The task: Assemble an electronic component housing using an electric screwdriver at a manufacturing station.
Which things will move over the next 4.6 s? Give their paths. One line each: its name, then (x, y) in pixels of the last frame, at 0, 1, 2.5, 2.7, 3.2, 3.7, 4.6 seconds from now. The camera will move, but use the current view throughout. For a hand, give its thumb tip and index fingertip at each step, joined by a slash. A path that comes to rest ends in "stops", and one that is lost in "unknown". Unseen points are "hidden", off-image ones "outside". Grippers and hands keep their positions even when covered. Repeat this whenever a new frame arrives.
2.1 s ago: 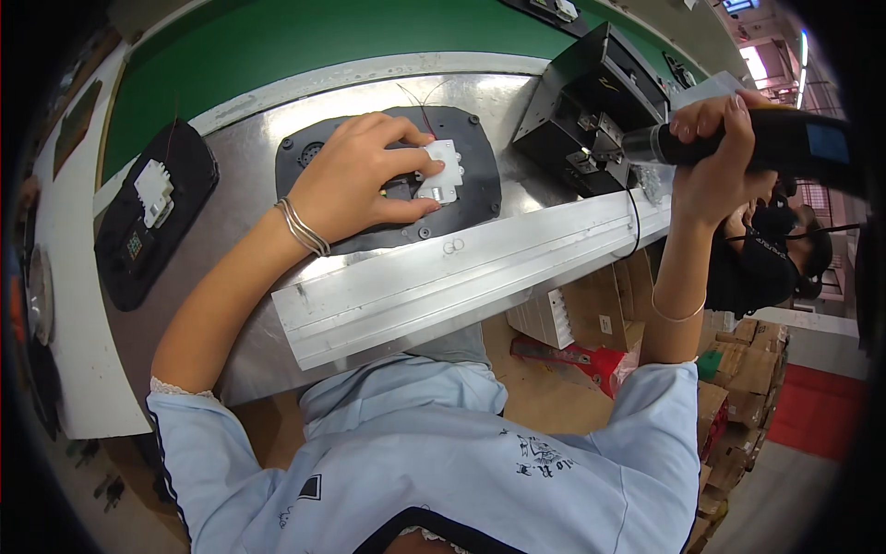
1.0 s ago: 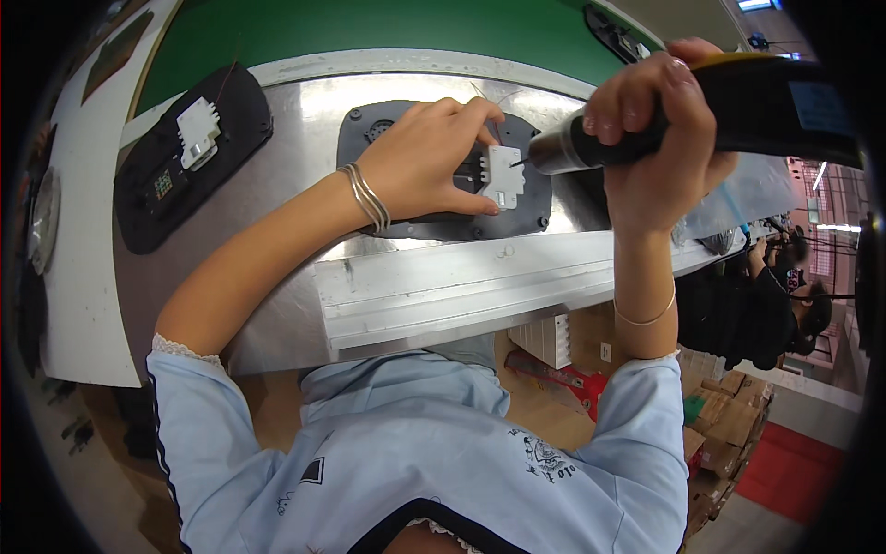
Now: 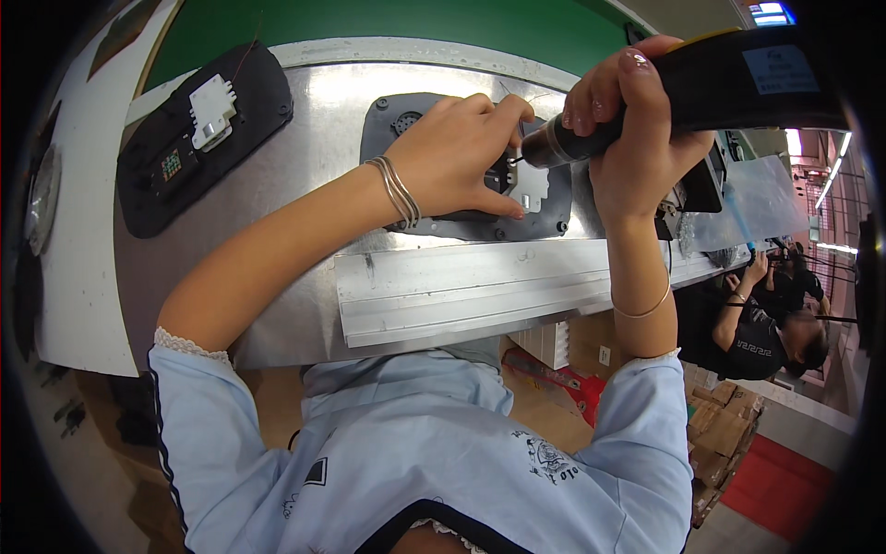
black and yellow electric screwdriver: (681, 100) (776, 213) (683, 120) (706, 130) (756, 269) (780, 246) (759, 205)
black oval housing with white module: (467, 168) (461, 165) (467, 166) (470, 163) outside stops
black oval housing with white module: (201, 138) (201, 138) (201, 138) (201, 138) (201, 138) (234, 129) (469, 169)
left hand: (515, 210)/(528, 120) (506, 205)/(516, 121) (514, 207)/(522, 129) (515, 205)/(524, 135) (442, 48)/(452, 9) (233, 136)/(240, 106) (508, 209)/(517, 186)
right hand: (632, 58)/(623, 43) (765, 173)/(768, 172) (619, 82)/(621, 67) (651, 91)/(636, 64) (753, 242)/(759, 198) (777, 216)/(782, 197) (741, 169)/(742, 145)

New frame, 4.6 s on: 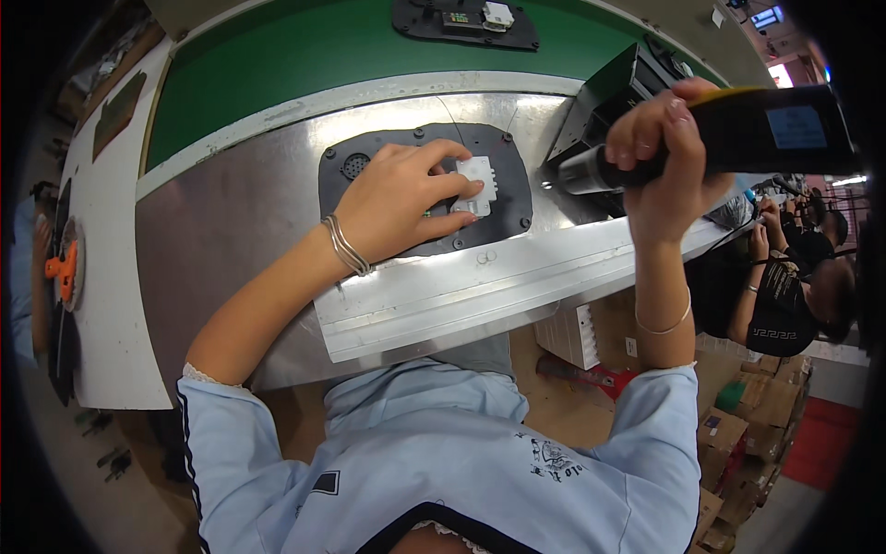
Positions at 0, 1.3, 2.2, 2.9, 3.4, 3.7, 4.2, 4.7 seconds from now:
black and yellow electric screwdriver: (709, 141) (761, 155) (667, 108) (647, 107) (647, 107) (641, 106) (750, 161) (749, 142)
right hand: (673, 107)/(669, 80) (746, 119)/(746, 100) (616, 82)/(606, 58) (596, 82)/(589, 65) (596, 82)/(590, 64) (586, 83)/(582, 70) (727, 126)/(723, 95) (723, 107)/(724, 103)

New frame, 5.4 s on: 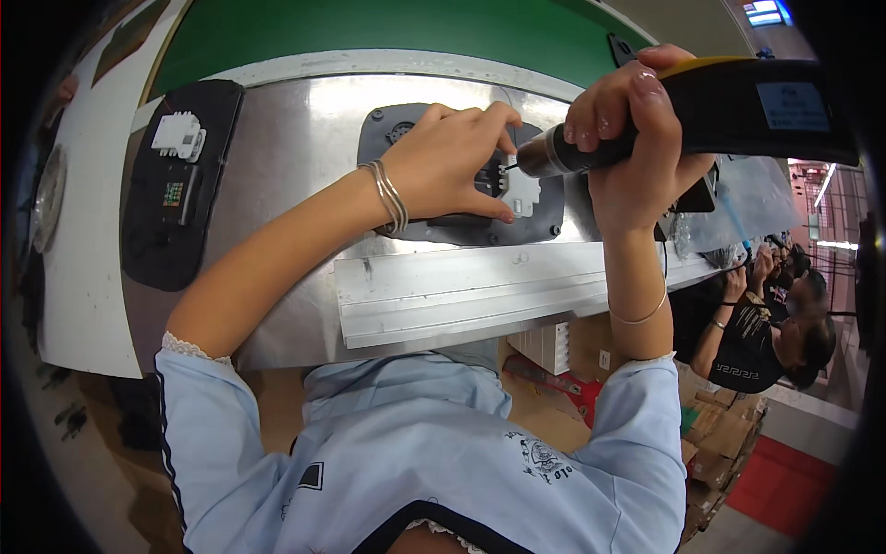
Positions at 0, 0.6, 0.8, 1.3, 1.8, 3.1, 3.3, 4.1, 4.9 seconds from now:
black and yellow electric screwdriver: (689, 119) (674, 119) (673, 121) (707, 136) (774, 209) (676, 133) stops
right hand: (651, 85)/(641, 48) (638, 89)/(631, 58) (633, 89)/(627, 62) (681, 99)/(670, 59) (768, 179)/(770, 171) (637, 96)/(635, 67) (633, 96)/(630, 72) (623, 96)/(623, 75) (623, 96)/(621, 77)

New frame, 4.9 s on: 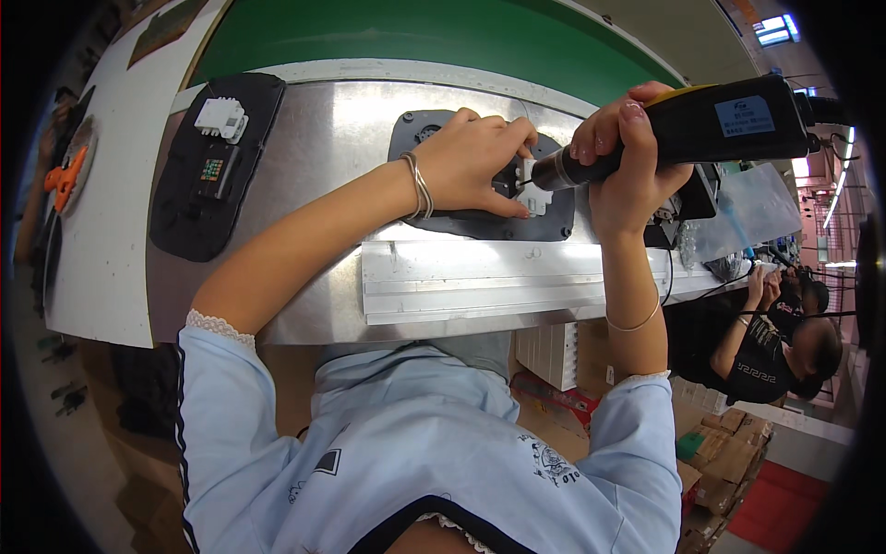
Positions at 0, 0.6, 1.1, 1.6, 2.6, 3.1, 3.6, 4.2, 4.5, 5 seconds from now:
black and yellow electric screwdriver: (671, 134) (667, 133) (656, 112) (730, 240) (762, 206) (756, 194) (683, 105) (667, 91) (772, 211) (764, 203)
black oval housing with white module: (482, 176) (480, 176) (479, 176) (618, 58) stops
black oval housing with white module: (216, 165) (216, 165) (216, 165) (216, 165) (478, 173) (474, 170) (471, 170) (471, 171) (474, 170) (477, 167)
right hand: (628, 104)/(627, 88) (625, 102)/(622, 88) (611, 89)/(612, 79) (712, 207)/(716, 175) (752, 179)/(752, 174) (735, 155)/(733, 134) (642, 78)/(640, 64) (633, 67)/(631, 50) (760, 178)/(761, 165) (753, 172)/(753, 169)

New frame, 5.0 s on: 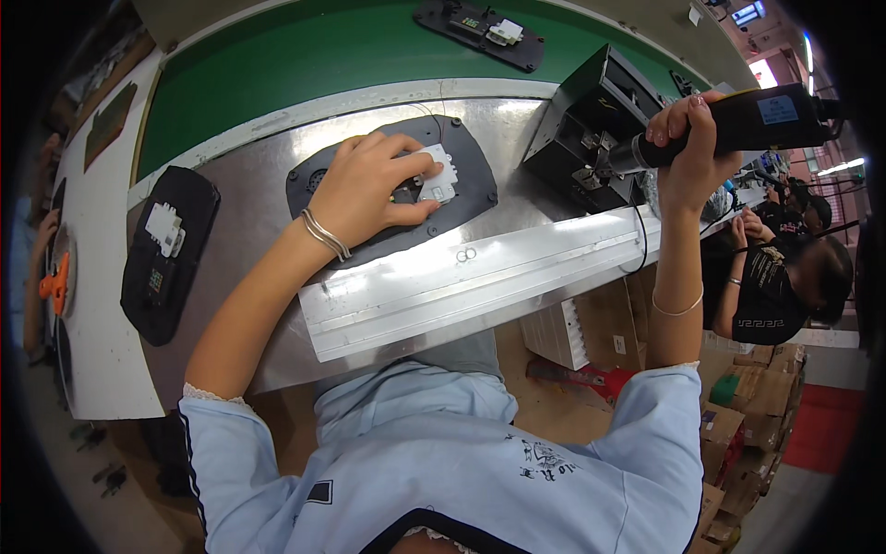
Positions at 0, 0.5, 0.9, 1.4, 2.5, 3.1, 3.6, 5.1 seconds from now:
black and yellow electric screwdriver: (717, 130) (614, 73) (567, 64) (600, 68) (685, 126) (503, 47) (482, 50) (647, 106)
left hand: (430, 205)/(427, 176) (433, 208)/(431, 177) (436, 209)/(432, 177) (436, 209)/(432, 177) (438, 203)/(424, 139) (451, 207)/(423, 129) (452, 206)/(423, 131) (444, 205)/(424, 133)
right hand: (692, 98)/(693, 94) (564, 51)/(558, 32) (515, 48)/(512, 35) (545, 49)/(542, 31) (656, 91)/(641, 58) (456, 34)/(445, 11) (434, 40)/(426, 22) (613, 72)/(597, 28)

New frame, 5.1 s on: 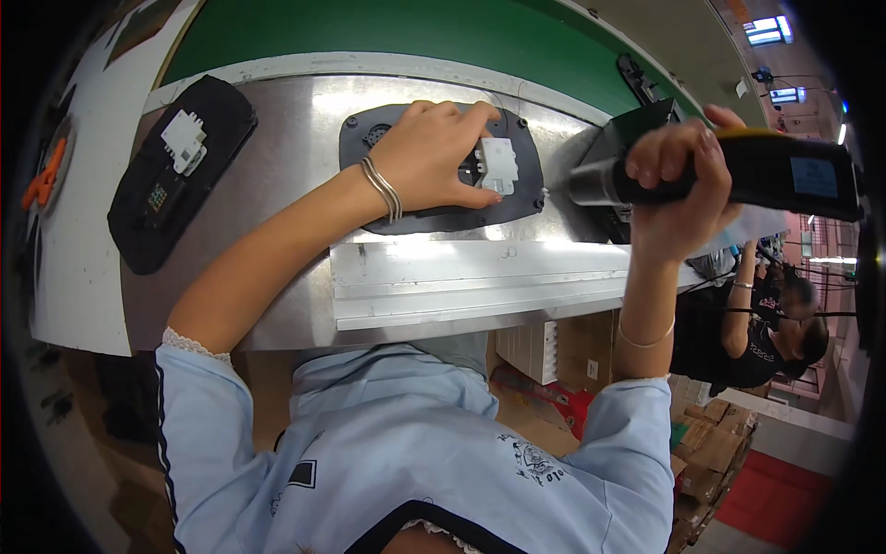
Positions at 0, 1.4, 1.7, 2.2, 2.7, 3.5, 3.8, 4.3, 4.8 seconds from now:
black and yellow electric screwdriver: (720, 173) (623, 79) (709, 181) (735, 257) (752, 246) (733, 196) (695, 140) (677, 127) (738, 196)
black oval housing with white module: (442, 168) (444, 168) (463, 146) (465, 19) stops
black oval housing with white module: (180, 172) (180, 172) (180, 172) (174, 173) (293, 150) (454, 174) stops
left hand: (491, 196)/(491, 121) (491, 195)/(493, 125) (492, 177)/(507, 121) (205, 131)/(206, 98) (299, 166)/(311, 126) (485, 208)/(494, 176) (488, 212)/(496, 184) unknown
right hand: (706, 139)/(700, 97) (566, 58)/(567, 33) (695, 152)/(683, 103) (737, 237)/(741, 202) (761, 220)/(763, 191) (719, 163)/(715, 142) (668, 111)/(664, 89) (640, 97)/(637, 84) (719, 154)/(719, 135)

